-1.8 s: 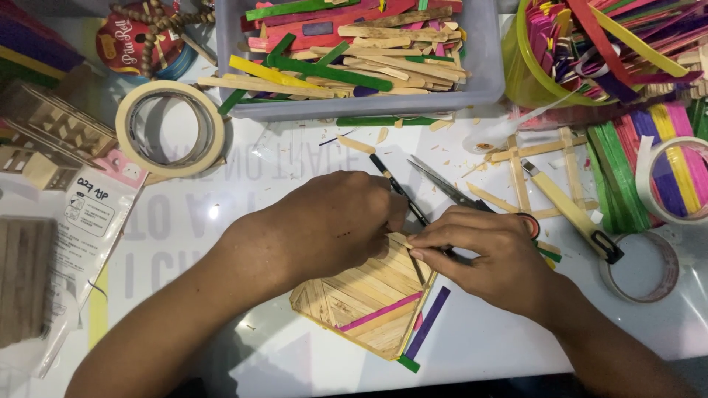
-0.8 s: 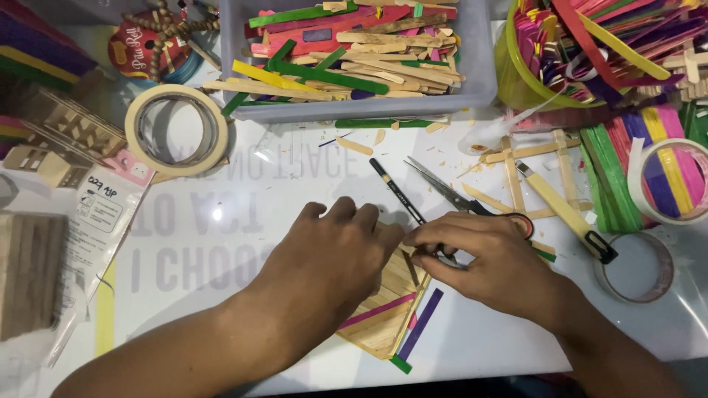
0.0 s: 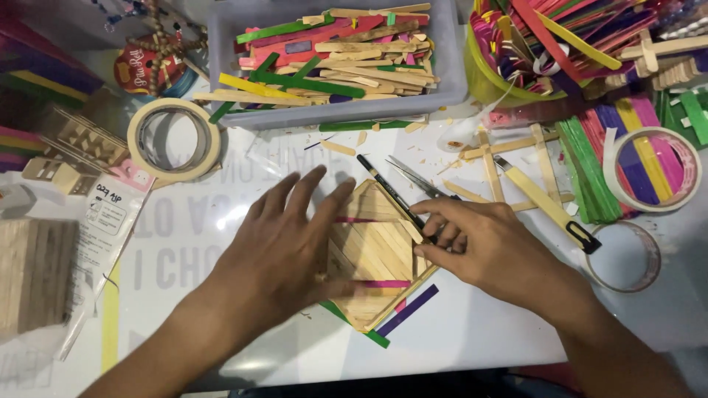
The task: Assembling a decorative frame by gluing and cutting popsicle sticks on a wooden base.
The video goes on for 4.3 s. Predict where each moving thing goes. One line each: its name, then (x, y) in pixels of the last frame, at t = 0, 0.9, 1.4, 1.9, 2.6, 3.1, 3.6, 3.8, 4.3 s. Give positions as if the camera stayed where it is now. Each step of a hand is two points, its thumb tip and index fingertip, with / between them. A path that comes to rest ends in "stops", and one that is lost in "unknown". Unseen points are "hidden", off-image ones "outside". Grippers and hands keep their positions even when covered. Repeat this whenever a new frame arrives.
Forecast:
wooden popsicle-stick frame base: (374, 254) (365, 239) (371, 238) (367, 203) (360, 189) stops
black pencil: (396, 198) (396, 198) (446, 198) (539, 225) (525, 217) (515, 224) stops
left hand: (368, 293)/(348, 182) (332, 265)/(378, 218) (372, 265)/(379, 224) (362, 254)/(387, 211) (384, 235)/(397, 232) (386, 232)/(390, 230) stops
right hand: (420, 253)/(412, 215) (436, 248)/(437, 214) (478, 240)/(482, 232) (452, 235)/(452, 235) (440, 221)/(439, 220) (431, 229)/(430, 227) stops

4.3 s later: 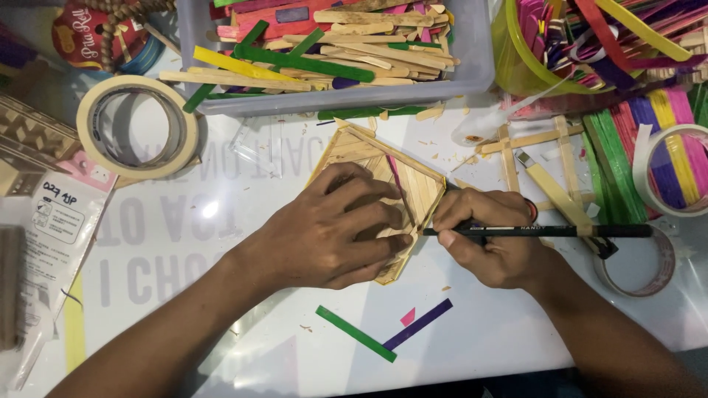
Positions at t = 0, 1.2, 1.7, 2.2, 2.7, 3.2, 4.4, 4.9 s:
black pencil: (535, 231) (536, 224) (532, 223) (534, 220) (536, 211) (536, 210) (513, 230) (515, 229)
left hand: (400, 245)/(400, 241) (400, 246)/(402, 239) (399, 245)/(401, 241) (398, 245)/(402, 240) (400, 248)/(403, 240) (398, 248)/(403, 239) (400, 248)/(383, 241) (399, 247)/(383, 239)
right hand: (444, 232)/(444, 230) (443, 230)/(446, 228) (441, 229)/(444, 227) (443, 231)/(446, 232) (447, 230)/(452, 234) (445, 227)/(452, 230) (428, 245)/(430, 240) (430, 244)/(434, 238)

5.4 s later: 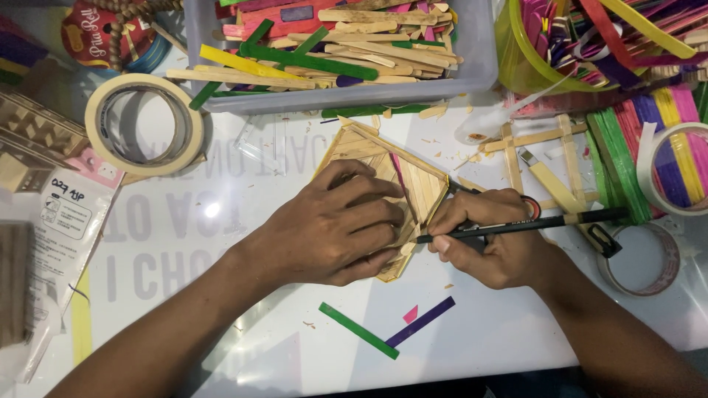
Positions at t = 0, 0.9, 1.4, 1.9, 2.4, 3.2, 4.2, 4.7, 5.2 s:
wooden popsicle-stick frame base: (378, 198) (380, 197) (380, 198) (379, 198) (379, 198) (379, 199) (375, 203) (375, 205) (344, 214)
black pencil: (520, 226) (519, 226) (522, 222) (529, 219) (538, 217) (541, 217) (454, 193) stops
short plain popsicle stick piece: (408, 240) (409, 240) (410, 240) (410, 240) (410, 240) (410, 240) (405, 245) (443, 228) (433, 252)
left hand: (403, 245)/(384, 237) (403, 246)/(383, 238) (402, 244)/(385, 239) (402, 244)/(385, 239) (401, 245)/(386, 237) (403, 246)/(383, 240) (399, 249)/(381, 238) (403, 261)/(385, 239) (434, 264)/(430, 265)
right hand: (434, 240)/(439, 235) (434, 241)/(440, 237) (436, 239)/(439, 237) (439, 236)/(444, 233) (448, 233)/(448, 229) (449, 232)/(452, 230) (404, 243)/(410, 242) (445, 235)/(448, 238) (448, 277)/(446, 275)

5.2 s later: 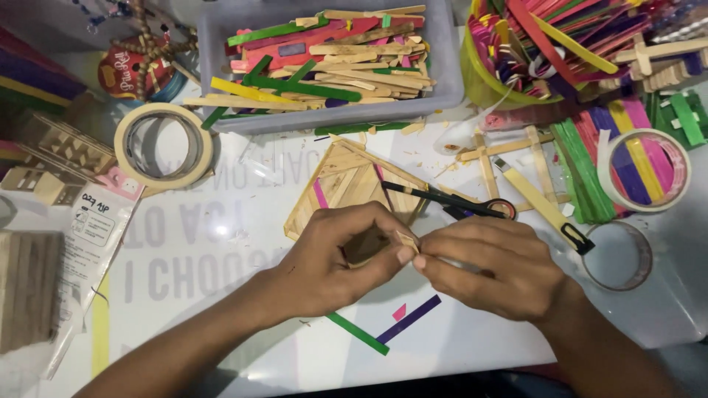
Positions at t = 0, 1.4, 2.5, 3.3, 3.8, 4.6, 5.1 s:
black-handled scissors: (456, 205) (526, 222) (515, 244) (439, 185) (447, 191) (456, 199) (446, 190)
short plain popsicle stick piece: (408, 241) (440, 180) (454, 206) (411, 140) (426, 154) (429, 155) (424, 152)
left hand: (410, 252)/(407, 254) (444, 199)/(449, 193) (448, 228)/(452, 199) (409, 157)/(408, 145) (421, 166)/(427, 162) (422, 173)/(429, 160) (418, 169)/(425, 158)
right hand: (422, 263)/(419, 260) (560, 276)/(550, 206) (506, 315)/(493, 209) (438, 244)/(421, 174) (449, 246)/(431, 193) (464, 187)/(430, 192) (444, 238)/(434, 182)

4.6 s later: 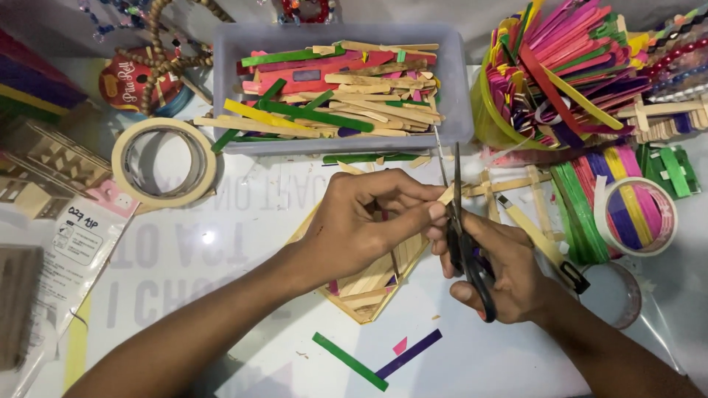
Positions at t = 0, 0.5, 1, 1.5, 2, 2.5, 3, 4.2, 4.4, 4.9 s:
black-handled scissors: (460, 232) (456, 228) (456, 227) (456, 223) (478, 218) (487, 231) (480, 223) (457, 237) stops
short plain popsicle stick piece: (446, 196) (440, 191) (439, 192) (443, 194) (437, 194) (449, 204) (451, 209) (439, 189) stops
left hand: (439, 214)/(444, 199) (435, 208)/(440, 197) (437, 209)/(440, 200) (438, 212)/(442, 200) (437, 202)/(430, 189) (435, 201)/(438, 197) (439, 208)/(445, 201) (433, 189)/(429, 192) stops
right hand: (467, 221)/(432, 222) (450, 273)/(441, 216) (450, 272)/(441, 216) (446, 270)/(451, 206) (460, 277)/(458, 199) (447, 271)/(467, 212) (456, 273)/(459, 208) (453, 292)/(457, 234) stops

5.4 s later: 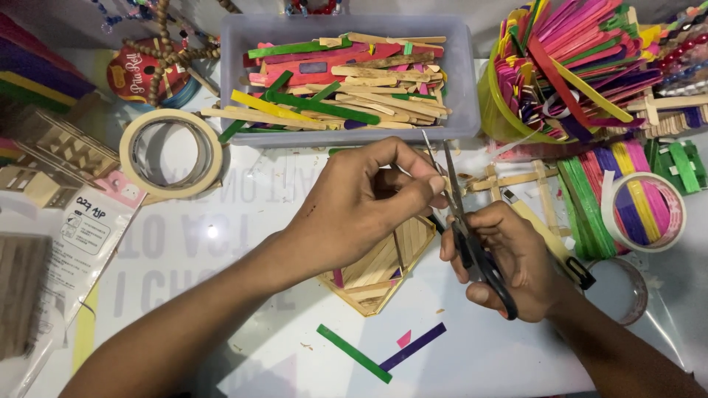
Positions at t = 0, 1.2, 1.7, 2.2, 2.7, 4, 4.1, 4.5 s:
black-handled scissors: (465, 232) (464, 229) (464, 228) (463, 228) (464, 225) (507, 270) (508, 268) (490, 249)
left hand: (441, 184)/(430, 189) (440, 185)/(430, 190) (440, 186)/(425, 191) (440, 184)/(428, 189) (440, 185)/(427, 191) (430, 183)/(416, 191) (428, 204)/(427, 201) (423, 259)/(423, 263)
right hand: (465, 289)/(464, 233) (472, 218)/(451, 260) (464, 289)/(467, 231) (462, 287)/(467, 230) (456, 285)/(467, 230) (525, 316)/(520, 291) (528, 308)/(522, 280) (467, 289)/(460, 254)

